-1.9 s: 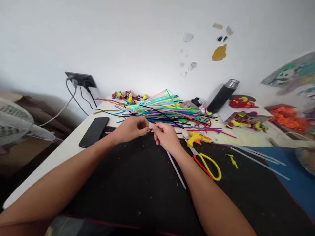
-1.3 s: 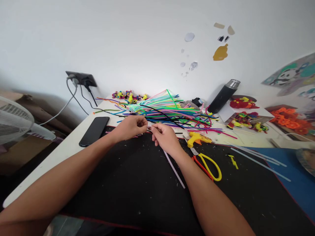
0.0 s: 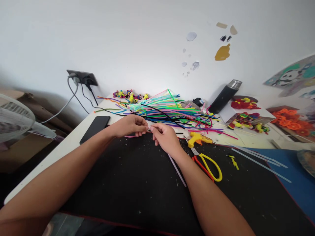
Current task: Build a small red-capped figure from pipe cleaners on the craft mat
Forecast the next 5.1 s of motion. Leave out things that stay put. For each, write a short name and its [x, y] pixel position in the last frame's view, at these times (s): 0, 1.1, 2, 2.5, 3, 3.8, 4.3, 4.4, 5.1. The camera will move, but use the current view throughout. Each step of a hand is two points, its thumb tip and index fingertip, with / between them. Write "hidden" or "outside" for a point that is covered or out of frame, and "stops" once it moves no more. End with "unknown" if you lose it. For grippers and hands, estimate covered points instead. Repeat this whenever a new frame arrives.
left hand: [151, 130]/[148, 132] [149, 131]/[147, 132] [150, 131]/[148, 131] [153, 128]/[147, 131] [154, 123]/[150, 127] [151, 117]/[147, 124] [154, 125]/[150, 128] [154, 125]/[149, 129] [156, 121]/[150, 126]
right hand: [151, 128]/[148, 130] [150, 130]/[147, 132] [150, 130]/[148, 133] [152, 126]/[151, 131] [154, 124]/[153, 129] stops

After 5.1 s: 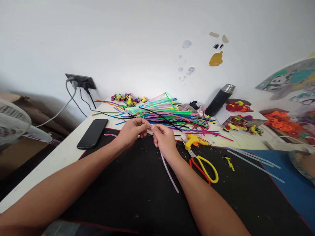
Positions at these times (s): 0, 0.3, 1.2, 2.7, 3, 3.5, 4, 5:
pale pink pipe cleaner: [164, 161] [165, 160] [165, 160] [166, 161] [165, 159] [153, 168] [161, 165] [158, 163]
left hand: [153, 124]/[147, 129] [148, 119]/[145, 125] [149, 125]/[147, 127] [149, 128]/[146, 131] [149, 129]/[146, 130] [149, 128]/[145, 131] [150, 129]/[146, 131] [149, 125]/[144, 131]

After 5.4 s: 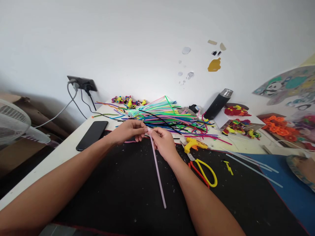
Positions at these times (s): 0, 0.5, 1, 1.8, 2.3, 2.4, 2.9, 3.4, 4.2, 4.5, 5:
pale pink pipe cleaner: [157, 165] [151, 167] [154, 166] [125, 160] [118, 151] [119, 151] [122, 148] [150, 133] [144, 130] [147, 129] [128, 137]
small red and white glue tube: hidden hidden hidden hidden hidden hidden hidden hidden [163, 142] [162, 142] [154, 144]
right hand: [149, 130]/[149, 135] [147, 132]/[147, 137] [149, 130]/[150, 135] [151, 129]/[150, 133] [149, 130]/[150, 134] [150, 130]/[151, 134] [151, 130]/[152, 134] [150, 130]/[150, 134] [164, 141]/[167, 142] [162, 144]/[165, 142] [148, 137]/[153, 140]

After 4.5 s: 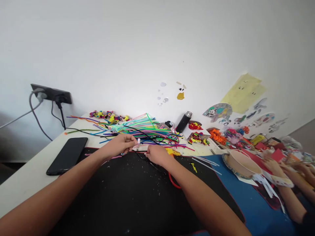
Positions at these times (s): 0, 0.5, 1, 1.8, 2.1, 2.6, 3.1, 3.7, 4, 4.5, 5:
pale pink pipe cleaner: [137, 142] [119, 151] [115, 157] [119, 158] [118, 157] [95, 154] [98, 156] [123, 163] [122, 162] [112, 175] [108, 181]
small red and white glue tube: [146, 153] [141, 156] [138, 155] [144, 152] [144, 155] [148, 151] [148, 151] [148, 151] hidden hidden hidden
left hand: [139, 144]/[135, 146] [138, 140]/[133, 143] [137, 137]/[132, 142] [141, 137]/[136, 142] [141, 138]/[136, 142] [136, 139]/[135, 139] [138, 142]/[137, 144] [142, 144]/[139, 145] [139, 139]/[135, 139] [138, 143]/[136, 143] [139, 145]/[137, 144]
right hand: [147, 155]/[148, 154] [136, 150]/[141, 152] [131, 145]/[132, 148] [144, 141]/[136, 148] [140, 146]/[136, 151] [146, 141]/[145, 146] [145, 141]/[146, 148] [146, 141]/[145, 146] [146, 141]/[140, 147] [142, 143]/[142, 154] [138, 146]/[142, 155]

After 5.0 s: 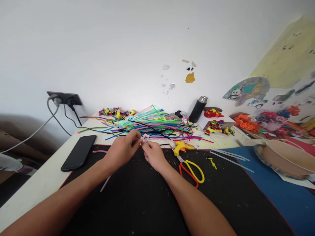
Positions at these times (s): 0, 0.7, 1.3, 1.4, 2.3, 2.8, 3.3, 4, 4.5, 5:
pale pink pipe cleaner: [107, 180] [105, 183] [103, 184] [103, 184] [104, 180] [104, 181] [103, 183] [88, 147] [138, 141] [137, 143]
small red and white glue tube: hidden hidden hidden hidden hidden hidden hidden [148, 146] [146, 149] [144, 151]
left hand: [141, 140]/[139, 140] [140, 141]/[139, 141] [139, 142]/[139, 142] [139, 142]/[139, 142] [137, 140]/[136, 140] [137, 141]/[136, 140] [137, 142]/[137, 142] [134, 136]/[136, 139] [134, 134]/[134, 140] [136, 138]/[134, 144]
right hand: [141, 142]/[146, 151] [142, 144]/[147, 152] [141, 145]/[147, 152] [141, 145]/[147, 152] [136, 146]/[143, 155] [138, 144]/[145, 154] [140, 143]/[147, 152] [141, 143]/[149, 151] [138, 147]/[147, 154] [136, 150]/[145, 156]

